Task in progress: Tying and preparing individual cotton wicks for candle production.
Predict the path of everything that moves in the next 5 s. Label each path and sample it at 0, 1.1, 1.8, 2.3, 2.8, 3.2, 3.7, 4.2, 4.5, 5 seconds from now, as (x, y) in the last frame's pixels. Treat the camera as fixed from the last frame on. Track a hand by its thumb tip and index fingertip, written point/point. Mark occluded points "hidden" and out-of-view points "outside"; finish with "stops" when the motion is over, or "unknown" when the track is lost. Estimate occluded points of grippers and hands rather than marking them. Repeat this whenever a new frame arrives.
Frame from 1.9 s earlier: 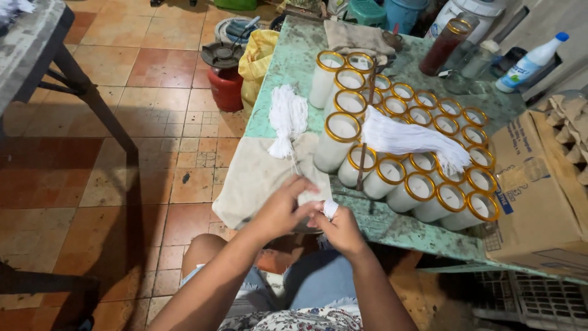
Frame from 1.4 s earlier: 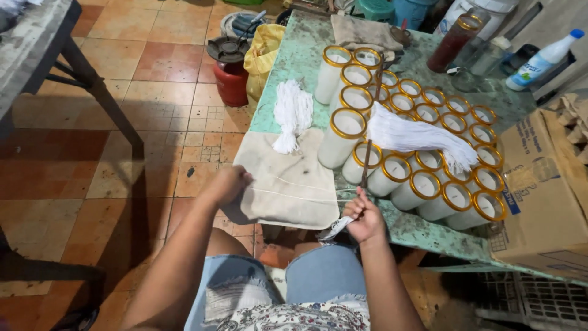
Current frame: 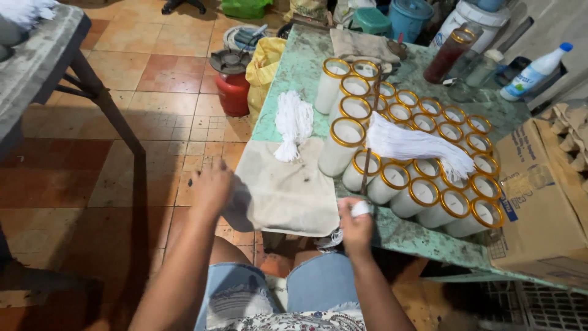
small bunch of knotted white wicks: (358, 211) (313, 234) (343, 217) (328, 227) (352, 231) (436, 222) (376, 212) (317, 224) (343, 214) (336, 242)
single white cotton wick: (299, 200) (303, 210) (308, 213) (311, 213) (336, 214) hidden hidden hidden hidden hidden
single white cotton wick: hidden hidden hidden hidden hidden (299, 156) (300, 170) (299, 190) (314, 229) (297, 203)
left hand: (229, 177)/(228, 179) (302, 206)/(301, 208) (309, 216)/(307, 214) (309, 214)/(309, 211) (319, 214)/(318, 213) (300, 164)/(295, 155) (298, 186)/(295, 185) (296, 228)/(293, 225) (307, 226)/(308, 229) (241, 188)/(243, 186)
right hand: (343, 205)/(343, 205) (307, 213)/(311, 212) (320, 213)/(322, 212) (336, 208)/(331, 209) (365, 218)/(359, 189) (424, 210)/(454, 184) (353, 211)/(362, 185) (299, 229)/(296, 224) (328, 210)/(321, 208) (355, 201)/(347, 193)

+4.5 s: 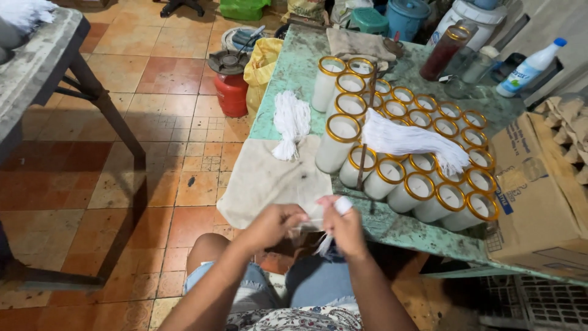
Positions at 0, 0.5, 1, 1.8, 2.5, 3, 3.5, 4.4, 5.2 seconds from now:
small bunch of knotted white wicks: (342, 207) (336, 235) (337, 236) (347, 230) (345, 212) (314, 244) (343, 209) (345, 211) (327, 230)
single white cotton wick: (313, 222) (296, 198) (305, 199) (301, 192) (314, 202) (311, 204) (318, 206) (321, 210) (318, 214)
left hand: (306, 219)/(308, 222) (241, 183)/(243, 182) (263, 194)/(262, 190) (247, 190)/(245, 186) (322, 205)/(322, 200) (309, 198)/(312, 199) (313, 207)/(312, 204) (317, 212)/(318, 210) (323, 206)/(324, 203)
right hand: (327, 203)/(320, 201) (354, 195)/(346, 188) (361, 195)/(353, 193) (365, 198)/(360, 198) (322, 203)/(321, 201) (316, 206)/(317, 203) (323, 211)/(321, 204) (323, 209)/(325, 202) (315, 257)/(309, 252)

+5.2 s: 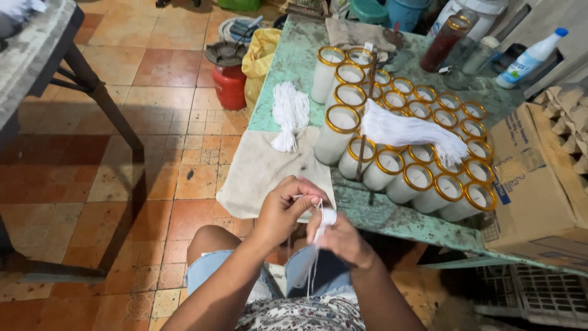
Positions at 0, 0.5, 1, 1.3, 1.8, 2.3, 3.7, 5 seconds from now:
small bunch of knotted white wicks: (326, 219) (330, 211) (336, 206) (337, 206) (416, 217) (315, 172) (360, 224) (364, 220)
single white cotton wick: (317, 203) (324, 201) (320, 210) (332, 197) hidden hidden hidden hidden
single white cotton wick: hidden hidden hidden hidden hidden (289, 160) (298, 196) (302, 197)
left hand: (322, 195)/(324, 192) (328, 205)/(329, 196) (319, 199)/(319, 199) (329, 209)/(325, 205) (278, 220)/(279, 221) (280, 164)/(281, 160) (237, 176)/(237, 175) (246, 189)/(242, 185)
right hand: (314, 245)/(308, 241) (365, 223)/(316, 171) (381, 215)/(332, 163) (370, 218)/(331, 163) (487, 201)/(514, 192) (298, 174)/(296, 165) (358, 195)/(360, 195) (365, 198)/(354, 203)

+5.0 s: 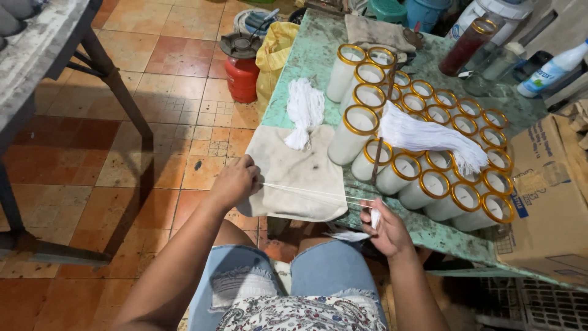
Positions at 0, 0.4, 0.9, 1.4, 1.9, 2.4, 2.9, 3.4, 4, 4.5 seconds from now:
small bunch of knotted white wicks: (374, 220) (366, 212) (352, 200) (315, 231) (354, 204) (354, 201) (327, 220) (371, 209) (317, 144) (328, 200)
single white cotton wick: (312, 194) (309, 208) (321, 193) (316, 191) (324, 197) (325, 200) (318, 205) hidden hidden hidden
single white cotton wick: hidden hidden hidden hidden hidden hidden hidden hidden (302, 151) (303, 178)
left hand: (257, 183)/(253, 179) (273, 177)/(273, 174) (320, 197)/(321, 194) (311, 191)/(311, 189) (321, 202)/(319, 200) (322, 205)/(323, 202) (328, 200)/(329, 196) (305, 203)/(308, 204) (279, 181)/(276, 180) (282, 182)/(293, 167)
right hand: (376, 198)/(365, 203) (340, 213)/(342, 210) (328, 192)/(328, 192) (318, 199)/(318, 196) (330, 197)/(333, 193) (337, 194)/(333, 197) (310, 243)/(305, 237) (402, 199)/(407, 179) (303, 148)/(307, 147) (309, 203)/(310, 202)

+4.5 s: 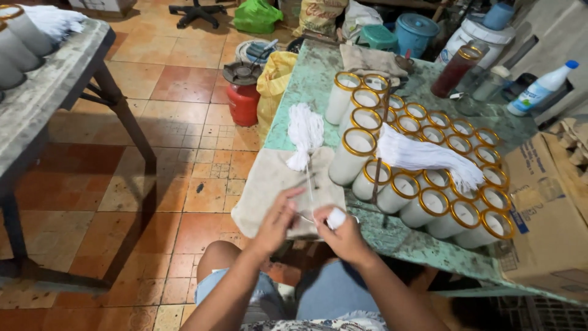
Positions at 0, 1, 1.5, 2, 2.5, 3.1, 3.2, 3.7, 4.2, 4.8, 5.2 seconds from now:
small bunch of knotted white wicks: (335, 219) (373, 260) (374, 260) (389, 256) (368, 236) (329, 260) (327, 251) (368, 224) (366, 223) (380, 235) (336, 183)
single white cotton wick: (311, 198) (322, 216) (321, 215) (333, 214) (330, 222) (343, 240) (318, 221) (341, 222) (334, 220) (360, 210) hidden
left hand: (291, 202)/(300, 187) (274, 200)/(279, 195) (271, 198)/(272, 195) (281, 199)/(273, 198) (345, 228)/(346, 203) (345, 243)/(348, 239) (340, 228)/(343, 227) (338, 224)/(336, 222) (333, 225)/(334, 219) (327, 211)/(329, 207) (291, 189)/(292, 187)
right hand: (316, 222)/(318, 221) (377, 223)/(376, 224) (374, 225)/(373, 219) (400, 234)/(405, 218) (338, 222)/(359, 195) (328, 222)/(331, 235) (331, 224)/(318, 216) (344, 217)/(343, 219) (355, 215)/(352, 221) (421, 201)/(411, 181) (318, 181)/(315, 178)

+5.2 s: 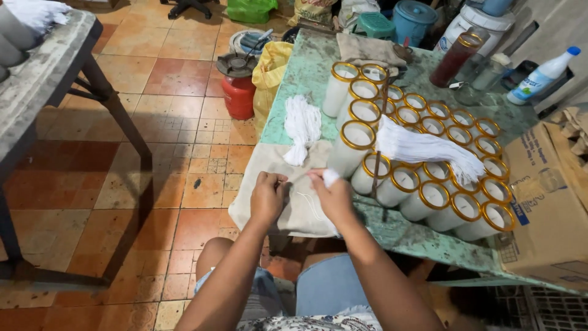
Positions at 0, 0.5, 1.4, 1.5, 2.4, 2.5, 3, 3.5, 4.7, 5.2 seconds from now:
small bunch of knotted white wicks: (330, 177) (312, 157) (316, 153) (318, 155) (327, 196) (337, 207) (390, 219) (384, 251) (407, 227) (369, 221)
single white cotton wick: (303, 191) (301, 166) (300, 164) (302, 163) (306, 181) (314, 195) (328, 208) (324, 211) (348, 216) (330, 208)
left hand: (284, 184)/(285, 182) (281, 187)/(284, 186) (282, 189)/(283, 187) (282, 188)/(284, 186) (283, 181)/(281, 164) (307, 192)/(319, 175) (284, 198)/(284, 199) (273, 194)/(276, 189) (282, 199)/(284, 195) (331, 213)/(331, 209)
right hand: (311, 176)/(308, 172) (304, 164)/(307, 164) (304, 156)/(305, 156) (307, 159)/(306, 158) (311, 199)/(310, 203) (324, 209)/(322, 210) (375, 219)/(376, 221) (380, 216)/(378, 215) (369, 219)/(383, 201) (334, 211)/(358, 184)

